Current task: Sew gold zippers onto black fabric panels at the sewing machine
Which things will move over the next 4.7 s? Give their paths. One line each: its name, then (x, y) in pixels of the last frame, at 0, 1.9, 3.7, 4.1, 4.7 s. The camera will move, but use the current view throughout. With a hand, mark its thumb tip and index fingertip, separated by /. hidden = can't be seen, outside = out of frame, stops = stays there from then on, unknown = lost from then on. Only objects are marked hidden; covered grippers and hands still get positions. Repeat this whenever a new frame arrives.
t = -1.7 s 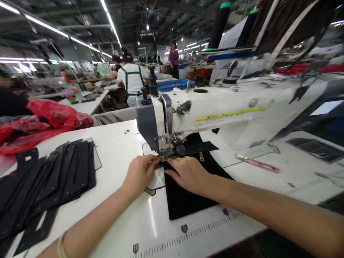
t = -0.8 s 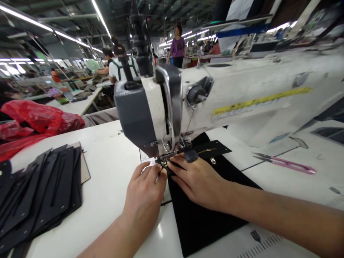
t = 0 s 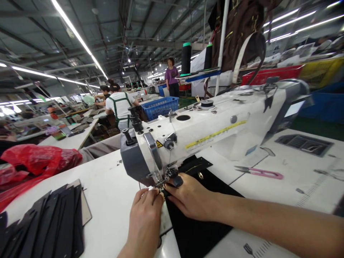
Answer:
black fabric panel with gold zipper and trim: (196, 204) (180, 242) (187, 220) (202, 230) (197, 212)
left hand: (159, 196)/(164, 196) (155, 247)/(165, 238) (153, 198)/(156, 205) outside (165, 241)/(175, 217)
right hand: (170, 197)/(165, 192) outside outside unknown

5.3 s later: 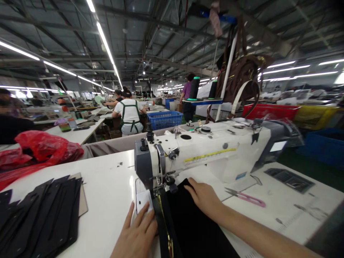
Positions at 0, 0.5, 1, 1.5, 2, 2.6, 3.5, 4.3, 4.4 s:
black fabric panel with gold zipper and trim: (187, 224) (182, 227) (186, 239) (186, 235) (183, 223) (179, 217) (182, 222) (182, 210) (181, 207)
left hand: (152, 243)/(162, 222) outside/(157, 211) outside/(165, 219) (158, 257)/(164, 216) (162, 257)/(173, 238) outside outside (165, 250)/(172, 248) (164, 245)/(170, 242)
right hand: (187, 186)/(187, 185) (170, 216)/(159, 204) (172, 214)/(162, 203) (170, 209)/(162, 199) outside/(174, 247) (179, 256)/outside outside/(173, 251) (174, 230)/(166, 212) (173, 225)/(165, 208)

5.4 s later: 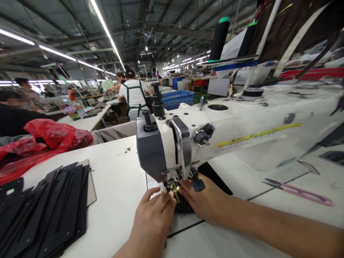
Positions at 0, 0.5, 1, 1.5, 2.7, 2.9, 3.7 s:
black fabric panel with gold zipper and trim: (199, 183) (196, 180) (200, 179) (199, 182) (198, 179) (200, 178) (197, 174)
left hand: (175, 207)/(178, 204) (171, 205)/(175, 204) (170, 204)/(177, 204) (170, 215)/(179, 212) (169, 203)/(174, 201) (168, 200)/(174, 199) (167, 194)/(170, 198)
right hand: (182, 188)/(173, 186) (180, 189)/(179, 190) unknown

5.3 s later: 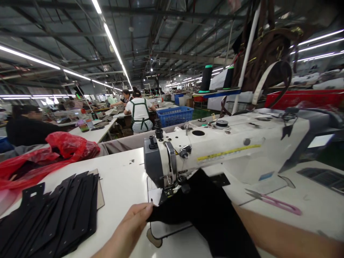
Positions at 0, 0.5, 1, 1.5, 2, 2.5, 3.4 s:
black fabric panel with gold zipper and trim: (204, 204) (203, 214) (210, 217) (203, 216) (203, 213) (202, 213) (197, 211)
left hand: (156, 209)/(167, 224) (221, 253)/(230, 244) (174, 219)/(177, 214) (165, 209)/(172, 205) (168, 208)/(172, 204) (166, 204)/(171, 202) (166, 203)/(170, 203)

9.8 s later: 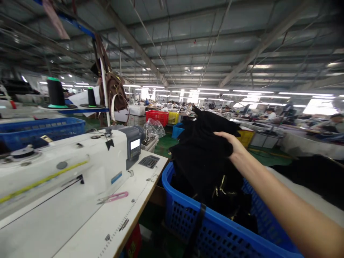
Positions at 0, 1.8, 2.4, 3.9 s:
black fabric panel with gold zipper: hidden (71, 255) outside outside

